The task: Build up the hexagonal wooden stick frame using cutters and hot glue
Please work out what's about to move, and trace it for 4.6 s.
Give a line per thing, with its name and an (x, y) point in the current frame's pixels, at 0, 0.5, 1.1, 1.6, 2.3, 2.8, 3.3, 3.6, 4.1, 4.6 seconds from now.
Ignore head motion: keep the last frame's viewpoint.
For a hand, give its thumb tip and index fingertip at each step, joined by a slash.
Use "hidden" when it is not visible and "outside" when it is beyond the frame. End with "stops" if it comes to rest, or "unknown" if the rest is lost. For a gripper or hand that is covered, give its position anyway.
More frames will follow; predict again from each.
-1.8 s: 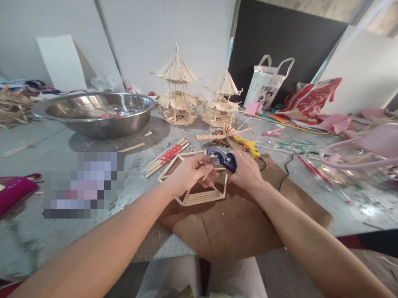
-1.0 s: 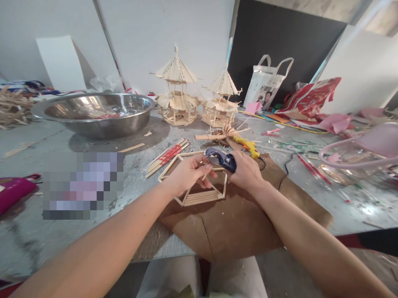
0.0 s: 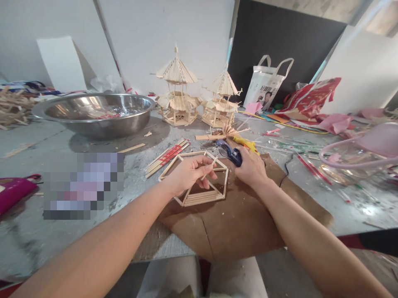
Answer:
blue-handled cutters: (234, 156) (235, 157) (232, 160) (231, 161) (231, 162) (232, 161) (232, 160) (260, 145) (249, 154) (283, 156)
short wooden stick: (211, 165) (207, 180) (207, 189) (207, 190) (206, 191) (206, 191) (206, 192) (207, 190) (207, 183) (207, 184)
left hand: (215, 168)/(214, 169) (207, 185)/(204, 185) (207, 193)/(204, 193) (207, 191)/(204, 194) (206, 192)/(204, 194) (205, 193)/(204, 193) (205, 192)/(204, 193) (205, 190)/(204, 192) (205, 186)/(204, 188) (205, 186)/(204, 188)
right hand: (231, 162)/(234, 152) (232, 162)/(235, 151) (231, 164)/(234, 152) (229, 164)/(234, 152) (230, 163)/(234, 152) (230, 163)/(234, 152) (231, 164)/(234, 152) (250, 147)/(264, 140) (241, 157)/(255, 152) (269, 154)/(284, 151)

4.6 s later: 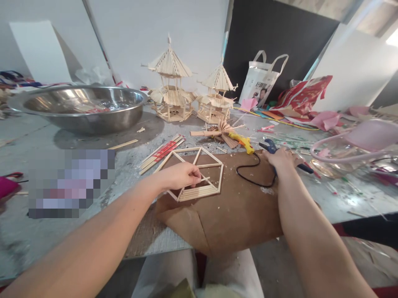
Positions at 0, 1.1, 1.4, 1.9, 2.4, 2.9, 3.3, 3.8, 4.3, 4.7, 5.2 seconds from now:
blue-handled cutters: (276, 151) (268, 156) stops
short wooden stick: (202, 180) (196, 156) (193, 153) (189, 150) (188, 152) (188, 152) (186, 152) (187, 152) (188, 151) (188, 151) (198, 158)
yellow hot glue gun: (243, 142) (237, 141) (246, 128) (242, 122) (238, 129) (226, 145) (227, 148) (224, 152) (225, 152) (228, 148) (232, 142)
brown pleated fan with wooden handle: (216, 132) (212, 139) stops
left hand: (200, 182)/(199, 184) (197, 159)/(198, 158) (195, 156)/(195, 154) (194, 151)/(190, 154) (195, 150)/(189, 155) (193, 151)/(187, 153) (186, 150)/(188, 151) (188, 149)/(190, 149) (189, 148)/(190, 149) (191, 149)/(190, 150) (203, 159)/(202, 164)
right hand: (263, 150)/(277, 147) (250, 147)/(245, 147) (252, 142)/(249, 138) (240, 145)/(239, 138) (235, 151)/(237, 147) (224, 163)/(222, 159) (222, 165)/(222, 159) (220, 167)/(219, 158) (219, 166)/(219, 157) (223, 161)/(223, 155) (231, 149)/(231, 155)

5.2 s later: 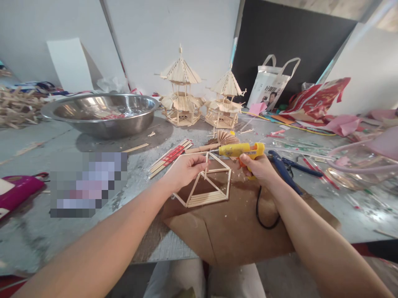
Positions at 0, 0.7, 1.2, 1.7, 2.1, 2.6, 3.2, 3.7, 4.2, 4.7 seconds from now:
short wooden stick: (206, 164) (207, 164) (206, 162) (200, 159) (205, 170) (206, 172) stops
yellow hot glue gun: (243, 150) (242, 151) (243, 150) (240, 157) (229, 172) (227, 175) (227, 175) (228, 174) (231, 173) (248, 153)
left hand: (211, 165)/(210, 169) (210, 165)/(210, 169) (211, 162)/(209, 168) (205, 158)/(208, 157) (212, 172)/(210, 175) stops
right hand: (240, 155)/(240, 161) (239, 156)/(240, 162) (240, 156)/(242, 164) (238, 165)/(241, 169) (230, 175)/(236, 180) (227, 177)/(235, 183) (228, 178)/(232, 182) (228, 177)/(234, 183) (231, 177)/(236, 181) (248, 154)/(248, 161)

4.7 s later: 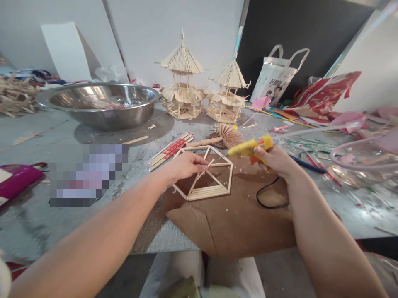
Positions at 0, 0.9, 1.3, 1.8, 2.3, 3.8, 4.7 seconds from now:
short wooden stick: (208, 166) (211, 182) (208, 185) stops
left hand: (211, 168)/(210, 171) (209, 184)/(208, 185) (209, 185)/(208, 187) stops
right hand: (251, 148)/(250, 155) (250, 147)/(253, 153) (249, 146)/(253, 152) (248, 147)/(252, 153) (246, 148)/(251, 158) (224, 197)/(224, 185) (225, 196)/(222, 188)

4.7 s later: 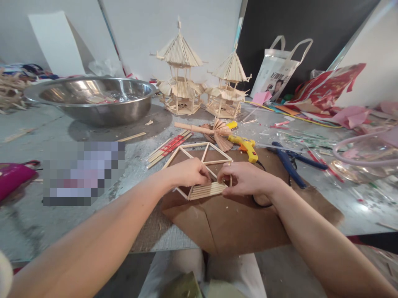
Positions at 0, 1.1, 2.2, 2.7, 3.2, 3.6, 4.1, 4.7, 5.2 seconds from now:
short wooden stick: (207, 184) (207, 184) (207, 184) (207, 184) (199, 190) stops
left hand: (207, 184)/(209, 187) (208, 184)/(210, 187) (208, 183)/(208, 187) (205, 184)/(211, 184) (204, 180)/(204, 180) (201, 162)/(189, 173) (202, 164)/(197, 171) (180, 146)/(189, 144) (174, 140)/(183, 136)
right hand: (225, 193)/(221, 185) (224, 192)/(220, 185) (226, 192)/(221, 185) (224, 196)/(216, 184) (222, 193)/(217, 184) (226, 171)/(224, 175) (225, 189)/(223, 193) (222, 168)/(211, 163) (205, 187)/(200, 181)

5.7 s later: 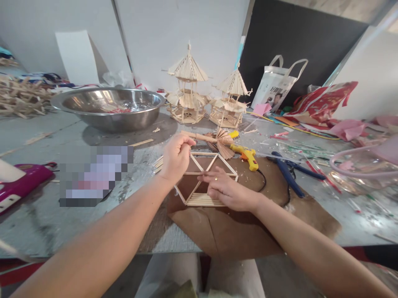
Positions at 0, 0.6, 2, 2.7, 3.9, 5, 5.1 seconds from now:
long wooden stick: hidden hidden hidden hidden (207, 153) (217, 187) (217, 187)
left hand: (186, 147)/(194, 147) (196, 149)/(202, 147) (193, 146)/(191, 147) (166, 145)/(145, 128) (196, 150)/(196, 150) (210, 189)/(213, 187) (209, 190)/(213, 187)
right hand: (209, 193)/(210, 199) (255, 147)/(252, 158) (232, 161)/(229, 162) (267, 142)/(262, 151) (243, 152)/(240, 153) (228, 186)/(226, 188) (228, 187)/(226, 188)

